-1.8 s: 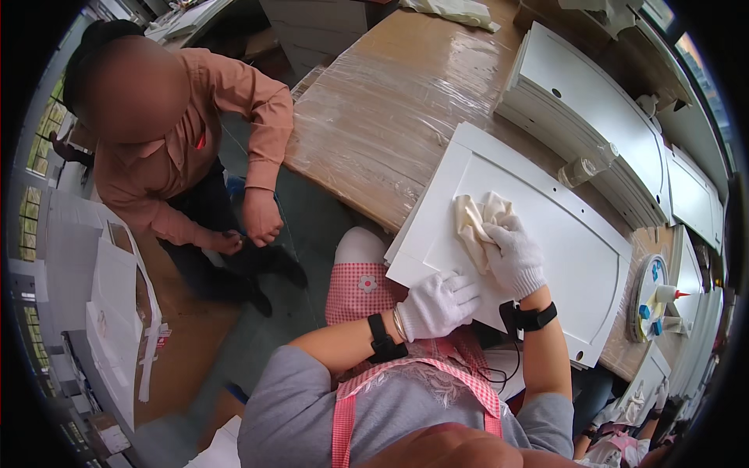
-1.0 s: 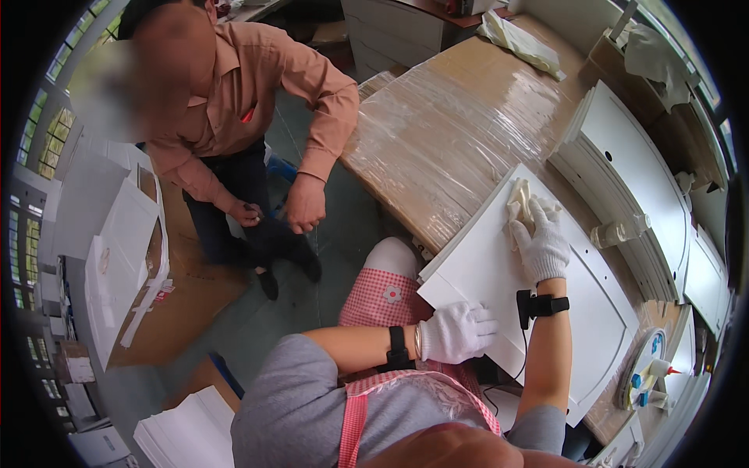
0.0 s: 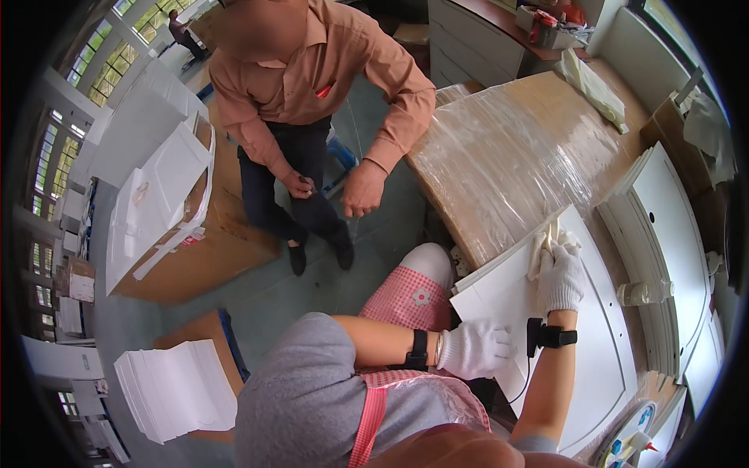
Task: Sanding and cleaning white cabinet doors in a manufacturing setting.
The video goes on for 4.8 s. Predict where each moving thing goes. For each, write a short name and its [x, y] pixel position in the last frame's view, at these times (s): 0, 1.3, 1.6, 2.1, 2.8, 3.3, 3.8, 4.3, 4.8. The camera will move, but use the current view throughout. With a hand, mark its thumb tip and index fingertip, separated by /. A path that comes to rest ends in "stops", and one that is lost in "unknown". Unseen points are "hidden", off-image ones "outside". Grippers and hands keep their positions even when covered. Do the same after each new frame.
cream wiping cloth: [548, 246] [544, 243] [583, 273] [610, 383] [566, 420] [568, 425] [535, 387] [543, 379] [566, 432]
left hand: [487, 375]/[495, 363] [484, 373]/[494, 364] [485, 377]/[500, 363] [481, 361]/[503, 331] [480, 357]/[503, 320] [477, 356]/[503, 320] [478, 354]/[502, 319] [488, 397]/[528, 377] [456, 320]/[478, 280]
right hand: [546, 253]/[550, 243] [544, 251]/[548, 243] [585, 286]/[589, 279] [608, 384]/[609, 384] [564, 423]/[567, 417] [564, 427]/[568, 422] [525, 403]/[532, 392] [523, 395]/[536, 383] [560, 440]/[568, 435]

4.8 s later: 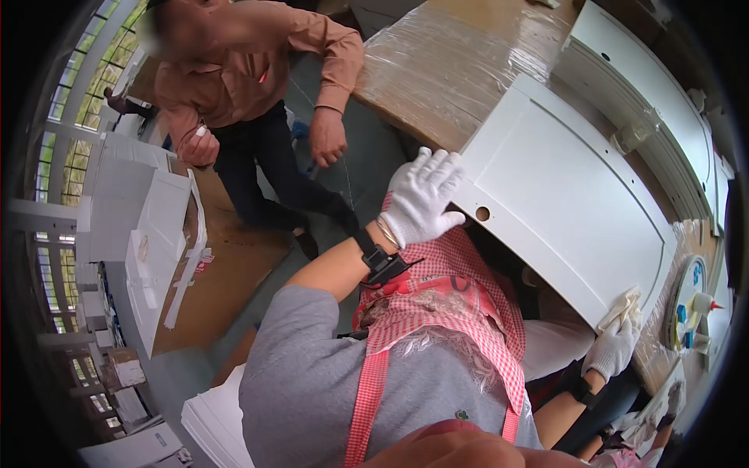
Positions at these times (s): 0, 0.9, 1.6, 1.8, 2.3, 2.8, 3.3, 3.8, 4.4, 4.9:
cream wiping cloth: [624, 309] [626, 298] [580, 255] [628, 317] [630, 318] [632, 318] [650, 309] [645, 300] [642, 298] [654, 251]
left hand: [458, 219]/[460, 170] [499, 233]/[510, 178] [484, 220]/[499, 172] [484, 224]/[497, 172] [489, 229]/[501, 177] [543, 277]/[563, 237] [552, 283]/[571, 245] [554, 282]/[571, 245] [567, 301]/[589, 270] [564, 309]/[588, 280]
right hand: [621, 319]/[627, 311] [626, 309]/[631, 306] [572, 276]/[579, 269] [622, 323]/[626, 321] [626, 331]/[629, 329] [631, 332]/[634, 324] [648, 325]/[662, 309] [642, 314]/[653, 308] [638, 316]/[642, 312] [658, 268]/[659, 264]

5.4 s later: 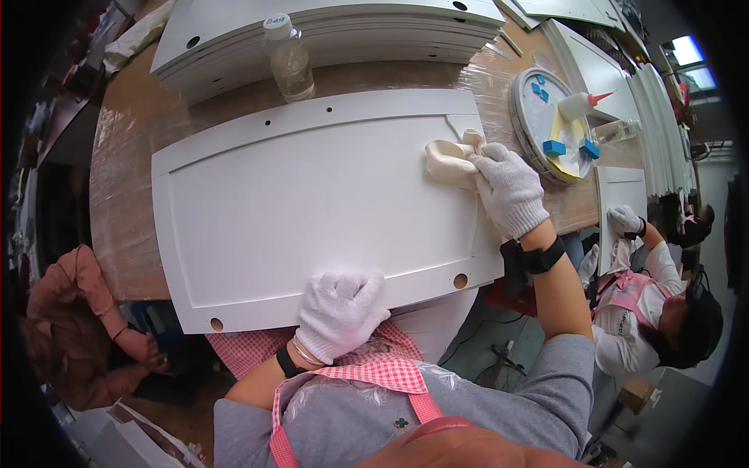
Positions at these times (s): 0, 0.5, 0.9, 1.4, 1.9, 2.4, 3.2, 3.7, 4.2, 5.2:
cream wiping cloth: [453, 159] [439, 95] [451, 78] [444, 80] [444, 76] [445, 72] [445, 72] [445, 72] [445, 71] [451, 125]
left hand: [380, 317]/[378, 279] [386, 311]/[380, 276] [390, 303]/[381, 272] [391, 301]/[380, 270] [391, 299]/[380, 273] [393, 298]/[381, 270] [395, 300]/[384, 267] [395, 299]/[380, 272] [393, 300]/[382, 268] [384, 310]/[379, 275]
right hand: [478, 167]/[474, 155] [462, 108]/[462, 102] [463, 94]/[465, 90] [462, 92]/[463, 87] [465, 89]/[466, 83] [465, 85]/[468, 83] [463, 85]/[467, 83] [464, 84]/[469, 83] [465, 85]/[466, 78] [468, 135]/[469, 127]

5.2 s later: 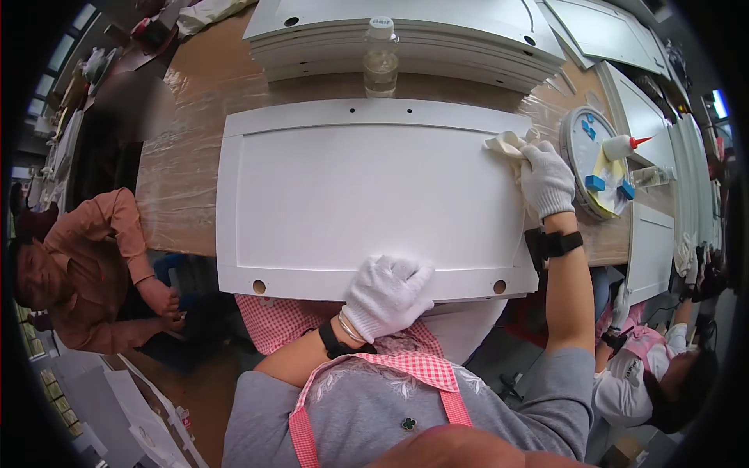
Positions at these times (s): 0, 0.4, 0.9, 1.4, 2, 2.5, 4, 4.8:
cream wiping cloth: [509, 147] [505, 122] [408, 102] [408, 101] [481, 259] [494, 245] [444, 334] [594, 4]
white cabinet door: [377, 197] [377, 197] [377, 197] [377, 197] [377, 197] [388, 179] [381, 230] [360, 114]
left hand: [424, 305]/[428, 270] [424, 306]/[427, 272] [421, 307]/[424, 271] [415, 306]/[417, 269] [423, 301]/[425, 264] [262, 254]/[252, 242] [250, 331]/[252, 314] [235, 124]/[170, 80]
right hand: [523, 159]/[524, 151] [516, 138]/[518, 131] [423, 115]/[421, 103] [424, 109]/[415, 97] [489, 268]/[492, 263] [507, 251]/[508, 242] [469, 333]/[476, 322] [551, 38]/[556, 57]

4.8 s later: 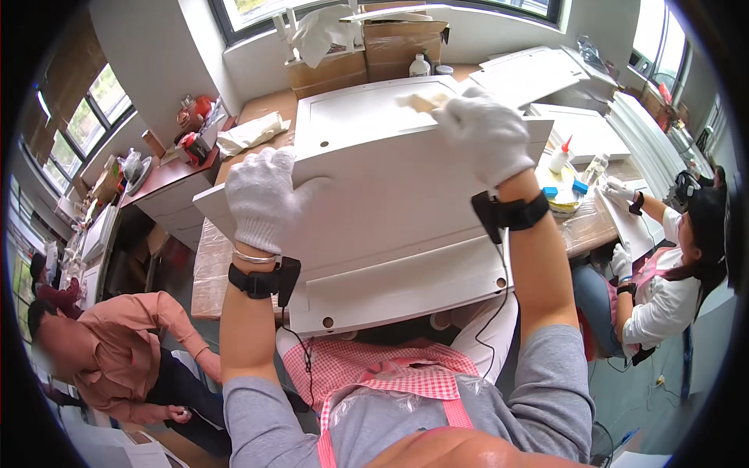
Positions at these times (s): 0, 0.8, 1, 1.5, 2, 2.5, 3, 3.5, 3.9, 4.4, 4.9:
cream wiping cloth: [426, 104] [535, 104] [565, 130] [547, 197] [498, 206] [444, 240] stops
white cabinet door: [377, 193] [387, 201] [376, 197] [400, 224] [403, 247] stops
white knit glove with blue cuff: hidden hidden hidden hidden hidden [382, 298] [510, 256] [506, 278] [497, 284] [484, 290] [463, 301]
left hand: [328, 179]/[292, 156] [255, 198]/[223, 188] [245, 217]/[234, 200] [316, 280]/[291, 277] [322, 286]/[296, 285] [401, 279]/[416, 259] [380, 342]/[391, 338] outside outside outside/[397, 443] [338, 445]/[461, 417]
right hand: [441, 115]/[452, 121] [551, 108]/[557, 115] [571, 116]/[558, 111] [546, 161]/[542, 161] [500, 194]/[497, 183] [396, 242]/[391, 237] [560, 198]/[537, 216] [557, 225]/[543, 253] [545, 230]/[531, 257] [529, 234]/[514, 257] [490, 247]/[477, 266]

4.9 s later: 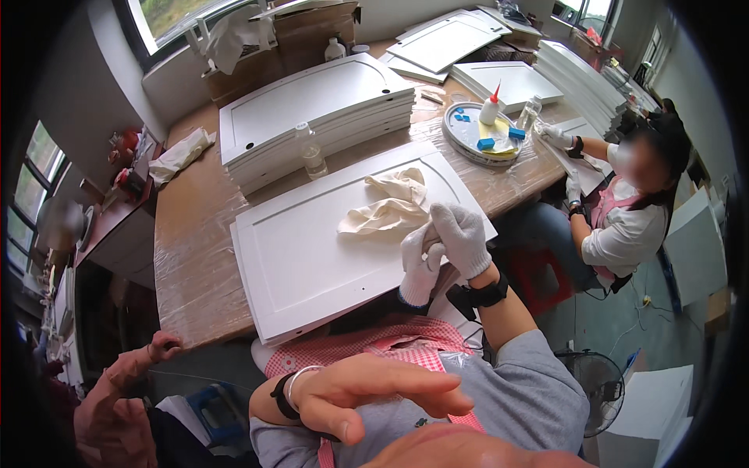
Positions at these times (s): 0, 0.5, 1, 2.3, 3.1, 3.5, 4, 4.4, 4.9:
white knit glove with blue cuff: [419, 264] [402, 263] [306, 352] [258, 324] [337, 255] [338, 264] [312, 259] [303, 261] hidden
left hand: [332, 436]/[448, 376] [354, 294]/[352, 257] [197, 370]/[187, 363] [228, 358]/[243, 321] [328, 266]/[324, 262] [325, 270]/[335, 279] [306, 253]/[316, 222] [334, 239]/[304, 210] [339, 316]/[315, 304]
right hand: [433, 206]/[424, 227] [424, 189]/[412, 209] [284, 333]/[250, 321] [237, 254]/[228, 239] [335, 248]/[332, 253] [348, 293]/[356, 291] [321, 297]/[327, 299] [329, 299]/[333, 306] [394, 213]/[390, 184]

